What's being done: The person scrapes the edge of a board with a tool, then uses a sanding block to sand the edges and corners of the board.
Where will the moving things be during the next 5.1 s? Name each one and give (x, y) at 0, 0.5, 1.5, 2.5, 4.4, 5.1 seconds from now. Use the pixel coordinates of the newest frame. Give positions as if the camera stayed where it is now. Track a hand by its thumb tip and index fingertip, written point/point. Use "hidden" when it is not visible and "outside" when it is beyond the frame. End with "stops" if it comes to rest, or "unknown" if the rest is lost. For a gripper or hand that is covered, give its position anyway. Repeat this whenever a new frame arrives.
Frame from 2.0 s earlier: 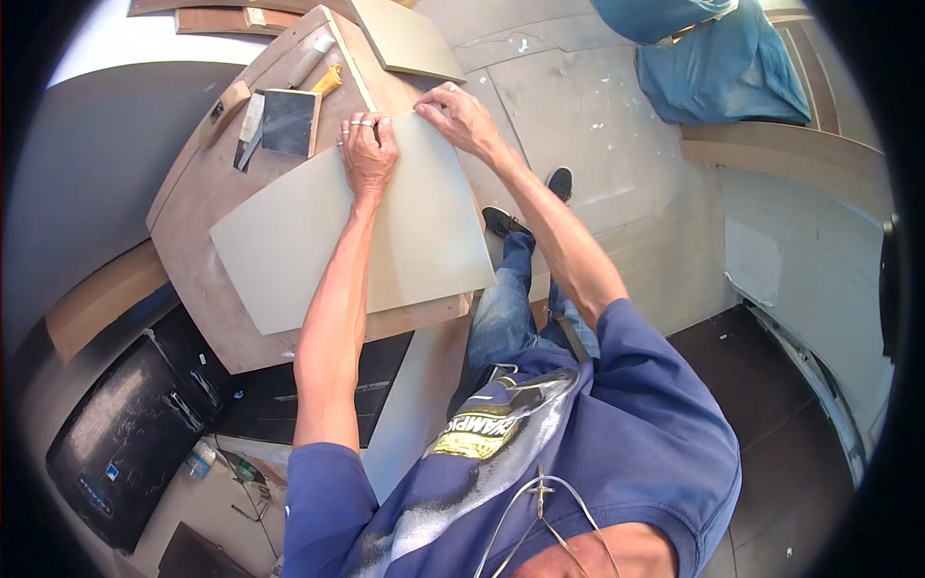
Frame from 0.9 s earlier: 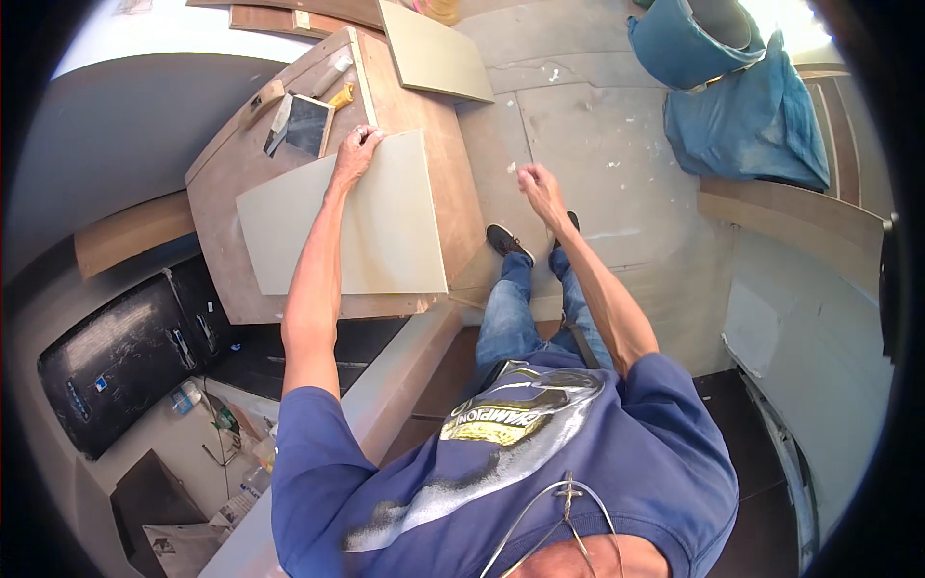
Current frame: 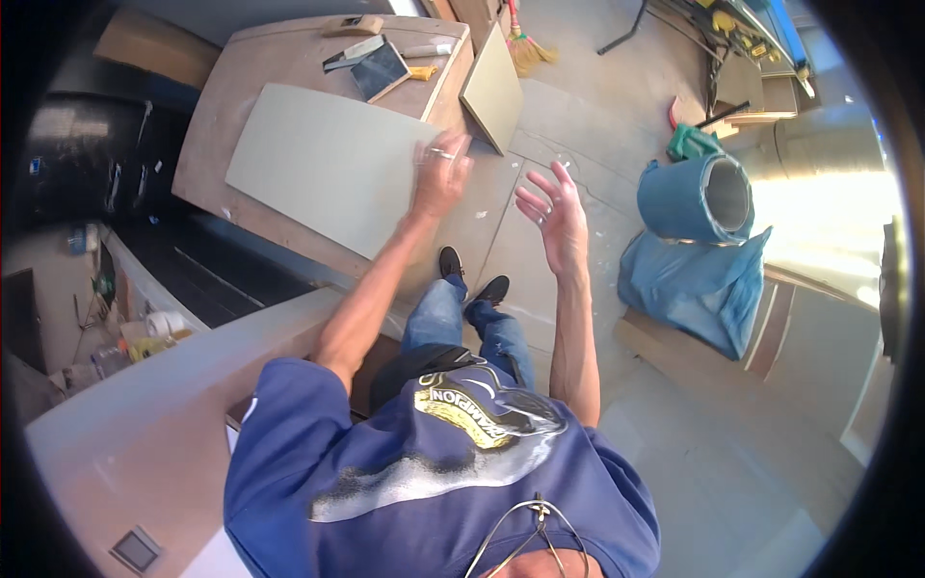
beige laminated board: (332, 166) (351, 151) (359, 188) (373, 208) (366, 203) (351, 195)
dark sanding block: (379, 71) (379, 71) hidden (446, 172) (490, 207) (385, 89)
left hand: (466, 164)/(465, 142) (337, 204)/(324, 194) (358, 188)/(340, 179) (353, 192)/(333, 184) (357, 189)/(337, 181) (361, 190)/(341, 180)
right hand: (560, 184)/(548, 164) (455, 130)/(457, 130) (388, 99)/(367, 65) (452, 210)/(442, 170) (485, 233)/(471, 190) (463, 199)/(470, 190)

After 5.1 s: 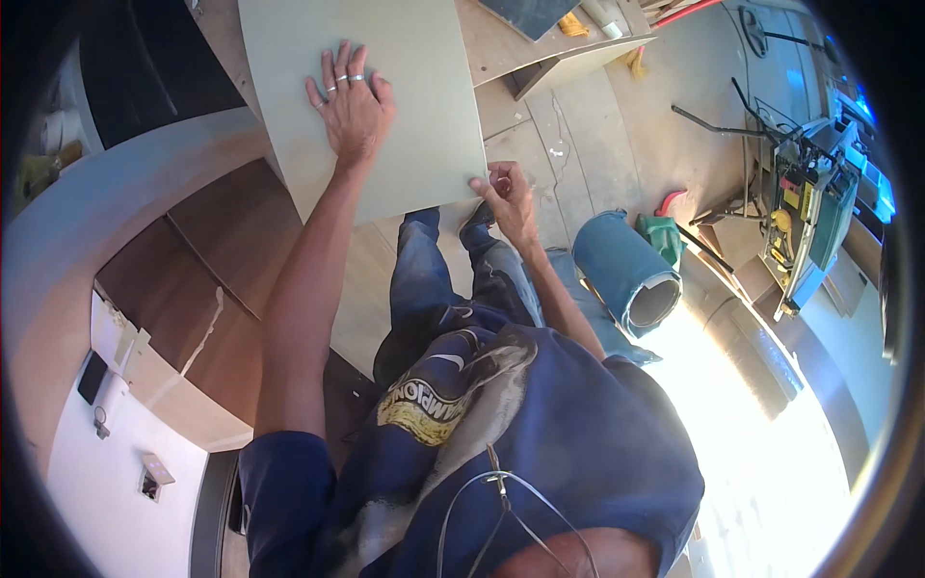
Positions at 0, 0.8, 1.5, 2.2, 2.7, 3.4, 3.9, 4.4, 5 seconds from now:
beige laminated board: (364, 94) (354, 60) (355, 68) (356, 130) (327, 71) outside hidden hidden hidden
left hand: (374, 77)/(360, 48) (274, 134)/(269, 122) (324, 173)/(328, 160) (305, 175)/(313, 170) (281, 116)/(294, 118) (161, 35)/(244, 18) outside unknown
right hand: (478, 175)/(488, 167) (478, 136)/(486, 126) (377, 269)/(356, 224) (331, 279)/(309, 262) (341, 231)/(346, 208) (350, 11)/outside unknown

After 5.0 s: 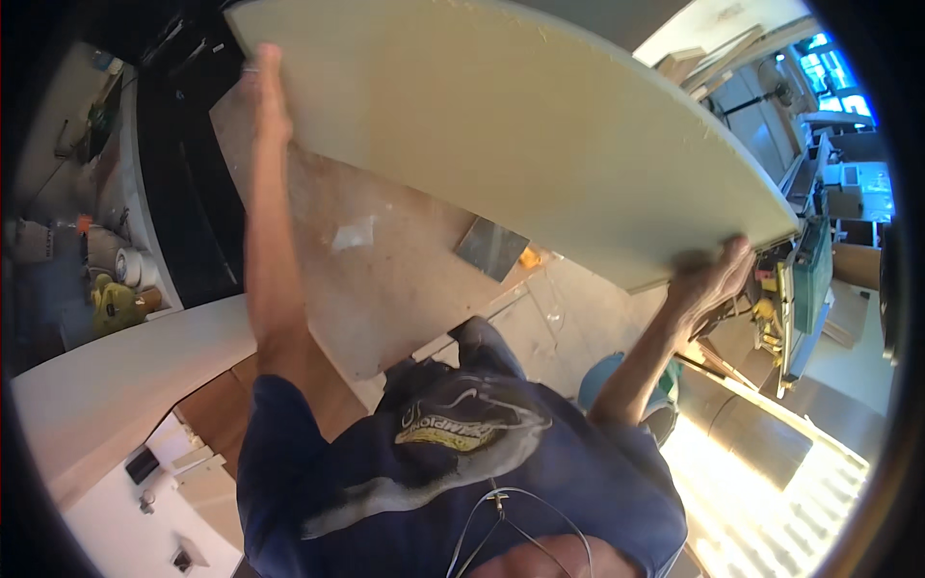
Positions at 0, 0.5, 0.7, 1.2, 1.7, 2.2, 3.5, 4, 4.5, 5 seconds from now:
beige laminated board: (506, 137) (178, 330) (167, 374) (204, 343) (321, 468) (407, 485) (422, 465) (413, 482) (423, 473) (418, 473)
dark sanding block: (491, 247) (491, 247) (491, 247) (491, 247) (480, 236) (533, 194) stops
yellow utility knife: (529, 259) (529, 259) (529, 259) (529, 259) (513, 246) (497, 232) (416, 279) (412, 270) (406, 275) (398, 271)
right hand: (741, 235)/(728, 222) (394, 247)/(381, 241) (358, 277)/(344, 279) (358, 281)/(362, 268) (479, 259)/(488, 213) (495, 235)/(501, 210) (416, 281)/(411, 270) (410, 271)/(408, 260) (409, 284)/(409, 262) (404, 282)/(403, 258)

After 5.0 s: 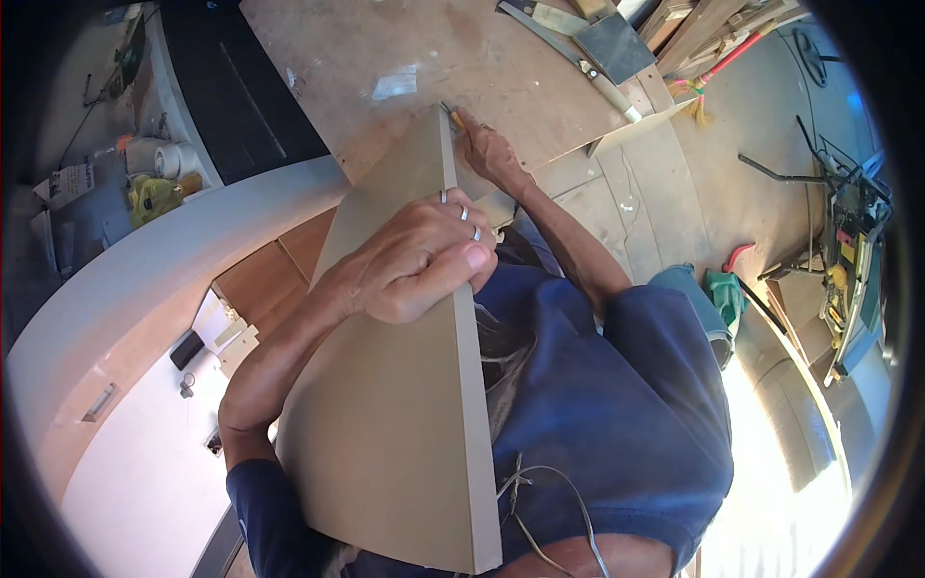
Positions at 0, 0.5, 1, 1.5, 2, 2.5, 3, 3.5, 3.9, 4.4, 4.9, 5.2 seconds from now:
yellow utility knife: (457, 120) (457, 117) (464, 115) (465, 117) (468, 121) (482, 105) (461, 107) (463, 108) (466, 111) (470, 117) stops

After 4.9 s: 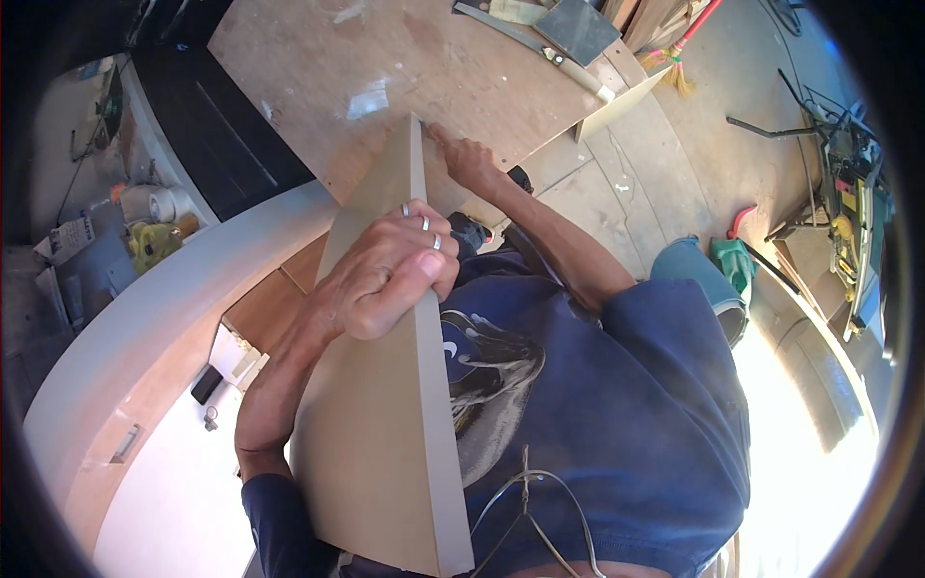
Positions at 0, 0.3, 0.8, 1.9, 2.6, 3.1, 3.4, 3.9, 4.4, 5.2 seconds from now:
beige laminated board: (379, 354) (371, 356) (369, 350) (377, 353) (378, 360) (380, 354) (381, 355) (380, 350) (379, 354) (369, 334)
yellow utility knife: (432, 133) (434, 134) (438, 137) (427, 126) (429, 130) (433, 133) (435, 128) (428, 128) (428, 128) (517, 119)
left hand: (438, 266)/(414, 296) (431, 268)/(413, 296) (430, 263)/(415, 291) (434, 269)/(421, 294) (435, 272)/(415, 295) (434, 260)/(415, 288) (440, 264)/(424, 292) (438, 264)/(425, 293) (434, 261)/(419, 289) (352, 369)/(364, 285)
right hand: (449, 154)/(438, 126) (452, 154)/(437, 125) (457, 159)/(445, 130) (440, 143)/(429, 116) (446, 151)/(432, 124) (452, 152)/(441, 125) (443, 142)/(436, 115) (434, 139)/(427, 115) (442, 146)/(431, 119) (415, 221)/(386, 174)

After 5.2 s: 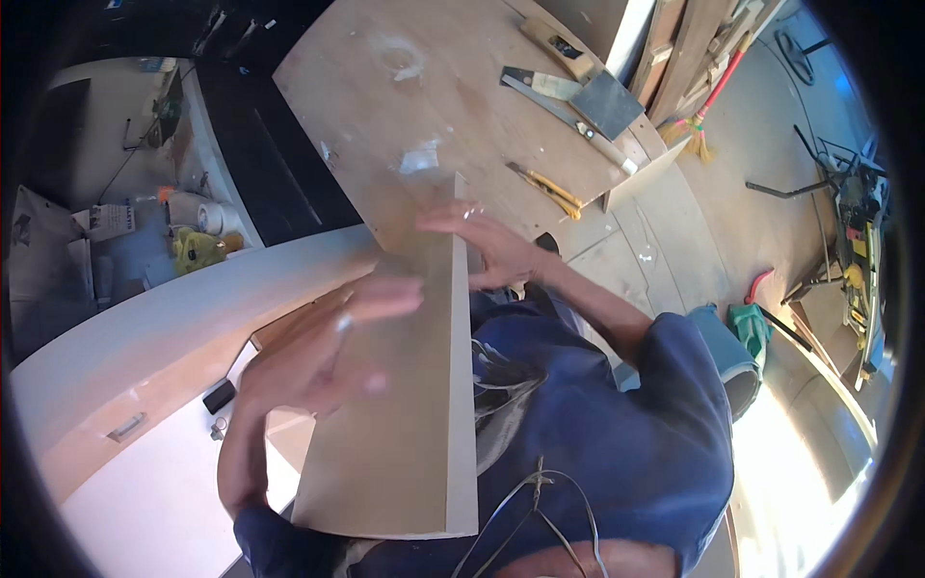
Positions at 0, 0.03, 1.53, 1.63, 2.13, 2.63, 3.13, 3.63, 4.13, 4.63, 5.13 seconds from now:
beige laminated board: (402, 368) (403, 368) (389, 204) (397, 209) (441, 226) (440, 241) (442, 247) (446, 249) (441, 229) (430, 224) (443, 238)
long metal file with pale handle: (572, 120) (572, 120) (572, 120) (572, 120) (572, 120) (572, 120) (572, 120) (572, 120) (572, 120) (563, 123) (598, 189)
left hand: (399, 381)/(416, 315) (366, 428)/(381, 344) (274, 158)/(273, 154) (290, 156)/(290, 153) (344, 156)/(338, 141) (464, 195)/(462, 177) (454, 194)/(455, 178) (452, 198)/(454, 181) (456, 200)/(457, 180) (463, 202)/(463, 182) (463, 199)/(464, 180)
right hand: (453, 273)/(432, 229) (447, 278)/(427, 238) (449, 175)/(487, 173) (449, 174)/(486, 177) (581, 268)/(582, 265) (570, 285)/(570, 279) (568, 283)/(567, 278) (575, 292)/(573, 283) (587, 102)/(604, 80) (577, 134)/(581, 115) (590, 193)/(598, 176)

